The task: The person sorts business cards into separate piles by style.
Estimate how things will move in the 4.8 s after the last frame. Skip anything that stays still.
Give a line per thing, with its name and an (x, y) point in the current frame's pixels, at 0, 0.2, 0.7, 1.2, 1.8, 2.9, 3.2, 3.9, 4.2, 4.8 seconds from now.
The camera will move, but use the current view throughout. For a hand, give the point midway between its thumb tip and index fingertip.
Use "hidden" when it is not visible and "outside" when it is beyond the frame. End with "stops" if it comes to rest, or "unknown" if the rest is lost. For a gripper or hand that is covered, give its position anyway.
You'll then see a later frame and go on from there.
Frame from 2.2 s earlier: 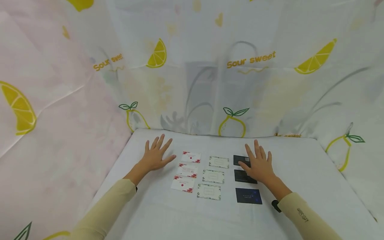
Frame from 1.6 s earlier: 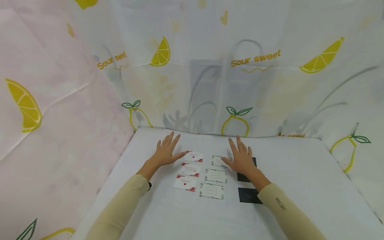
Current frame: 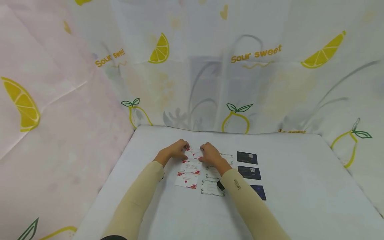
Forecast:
left hand: (185, 153) (185, 153) (184, 152) (184, 152) (185, 152) (185, 151) (185, 152) (186, 153) (186, 159) (183, 164)
right hand: (196, 154) (196, 154) (195, 154) (195, 154) (195, 154) (195, 153) (195, 152) (196, 155) (196, 159) (193, 167)

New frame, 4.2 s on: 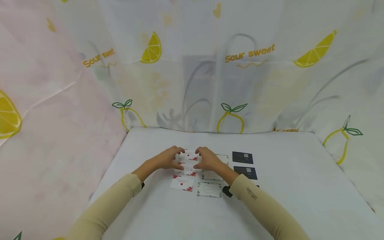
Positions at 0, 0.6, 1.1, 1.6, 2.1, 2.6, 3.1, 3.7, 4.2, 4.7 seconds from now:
white business card with red flowers: (187, 169) (186, 169) (186, 169) (186, 168) (186, 168) (186, 168) (186, 168) (186, 167) (187, 160) (186, 156)
left hand: (181, 161) (179, 166) (180, 168) (180, 168) (180, 169) (180, 169) (179, 169) (179, 168) (178, 161) (177, 157)
right hand: (191, 161) (188, 169) (188, 169) (188, 170) (188, 170) (188, 170) (188, 169) (190, 163) (190, 157) (187, 158)

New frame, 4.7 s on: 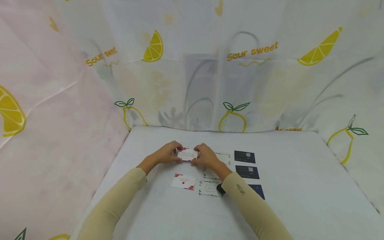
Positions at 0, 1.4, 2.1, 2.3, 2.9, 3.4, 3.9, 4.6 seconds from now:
left hand: (179, 156) (180, 153) (180, 153) (180, 153) (180, 151) (179, 149) (180, 154) (181, 168)

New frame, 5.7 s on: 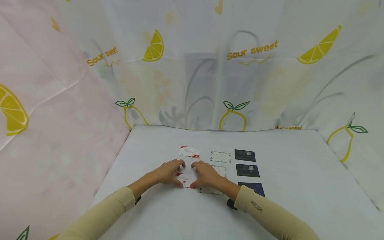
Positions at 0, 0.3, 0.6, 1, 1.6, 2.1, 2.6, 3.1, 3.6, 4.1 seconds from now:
white business card with red flowers: (185, 179) (185, 179) (186, 180) (185, 181) (186, 180) (188, 173) (186, 167) (187, 166) (187, 163) (187, 154)
left hand: (181, 177) (180, 179) (179, 180) (180, 181) (180, 179) (180, 172) (179, 167) (180, 167) (179, 164) (180, 154)
right hand: (187, 178) (187, 181) (186, 182) (186, 183) (187, 176) (190, 170) (187, 168) (187, 167) (187, 164) (188, 156)

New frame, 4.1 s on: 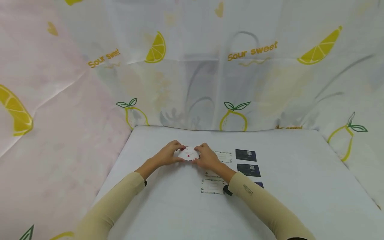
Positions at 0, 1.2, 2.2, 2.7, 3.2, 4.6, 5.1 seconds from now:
white business card with red flowers: (188, 155) (189, 151) (190, 151) (190, 150) stops
left hand: (181, 155) (184, 153) (182, 153) (183, 150) (187, 149) (206, 152) (210, 152)
right hand: (189, 156) (192, 154) (193, 154) (192, 151) (202, 151) (228, 153) (224, 152)

